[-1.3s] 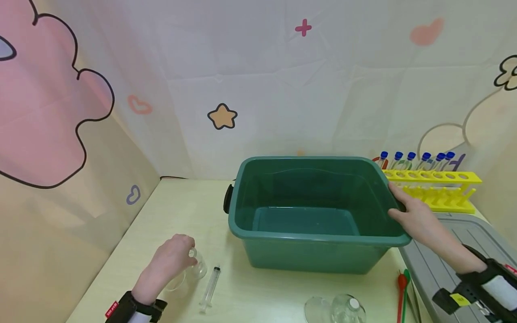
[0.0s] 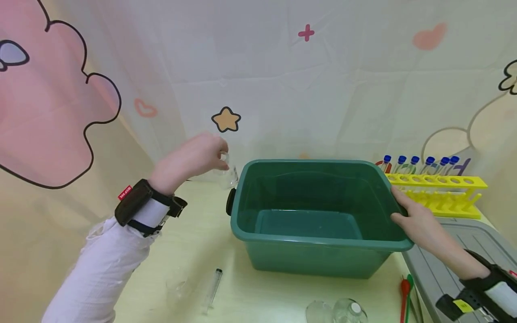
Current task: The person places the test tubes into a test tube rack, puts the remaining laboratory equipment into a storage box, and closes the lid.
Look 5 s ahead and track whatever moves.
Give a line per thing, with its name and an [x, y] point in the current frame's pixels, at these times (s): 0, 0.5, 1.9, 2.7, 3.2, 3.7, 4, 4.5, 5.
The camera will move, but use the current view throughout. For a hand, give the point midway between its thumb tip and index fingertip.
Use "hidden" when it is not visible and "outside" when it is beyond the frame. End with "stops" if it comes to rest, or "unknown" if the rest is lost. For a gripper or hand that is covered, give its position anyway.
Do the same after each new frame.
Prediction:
small glass conical flask: [229, 173] [265, 182] [281, 209] stops
left hand: [231, 167] [273, 170] [286, 197] [284, 199] [285, 201] [284, 201] [283, 191] [278, 174] [236, 170]

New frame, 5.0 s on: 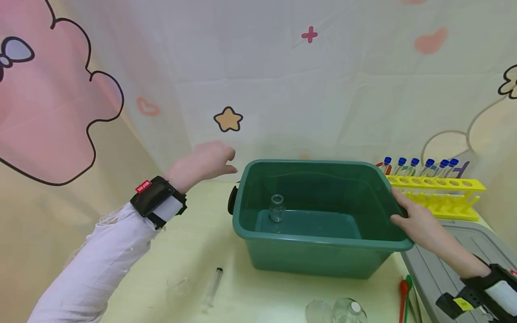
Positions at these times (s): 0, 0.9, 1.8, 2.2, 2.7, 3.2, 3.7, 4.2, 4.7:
small clear beaker: [179, 287] [179, 287] [184, 281] [185, 264] [185, 228] [191, 202] [212, 172] [261, 168] [290, 183]
left hand: [238, 170] [195, 255] [195, 272] [195, 254] [198, 225] [203, 197] [223, 168] [270, 163] [298, 178]

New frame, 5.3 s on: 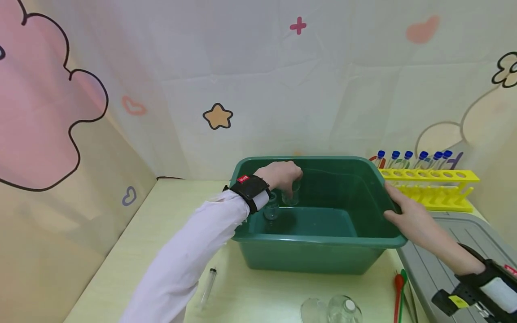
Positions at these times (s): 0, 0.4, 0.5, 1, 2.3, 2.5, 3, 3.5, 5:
small clear beaker: [291, 193] [292, 198] [292, 201] [290, 207] stops
left hand: [295, 189] [294, 197] [294, 198] [291, 202] [300, 197] [310, 186] [284, 163] [216, 192] [237, 194]

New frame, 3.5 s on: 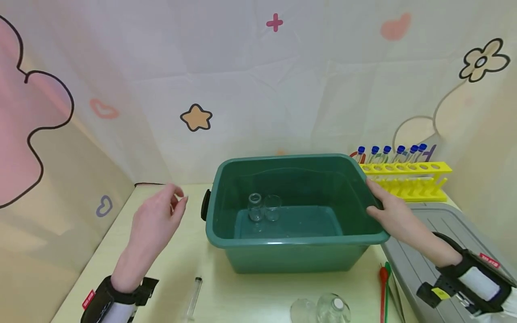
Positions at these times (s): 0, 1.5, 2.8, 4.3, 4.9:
left hand: [196, 198] [219, 199] [224, 191] stops
right hand: [365, 190] [363, 190] [381, 185] [328, 302] [329, 301]

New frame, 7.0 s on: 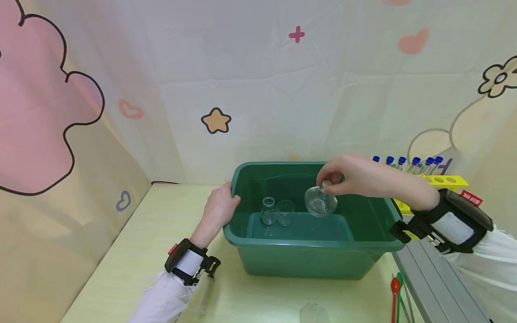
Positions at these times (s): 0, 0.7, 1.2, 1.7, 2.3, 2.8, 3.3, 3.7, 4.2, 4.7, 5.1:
glass alcohol lamp: [321, 199] [309, 203] [308, 207] [307, 211] [303, 215] stops
right hand: [320, 189] [309, 191] [308, 195] [309, 198] [306, 202] [304, 203] [307, 186] [307, 180] [304, 204] [305, 256] [305, 296]

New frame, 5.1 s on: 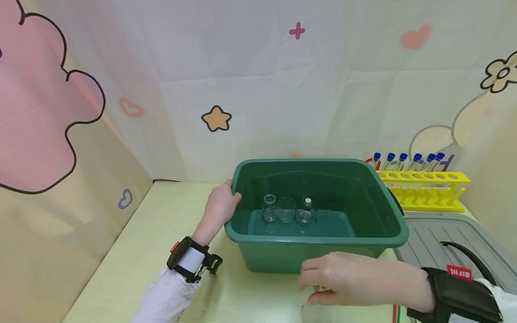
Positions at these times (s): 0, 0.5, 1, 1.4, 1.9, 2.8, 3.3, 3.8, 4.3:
translucent plastic funnel: [315, 313] [315, 313] [313, 313] [314, 313] [315, 315] [323, 299] [329, 252] [332, 207] [329, 187]
right hand: [306, 293] [316, 313] [314, 306] [314, 307] [313, 314] [324, 276] [332, 230] [339, 190] [333, 175]

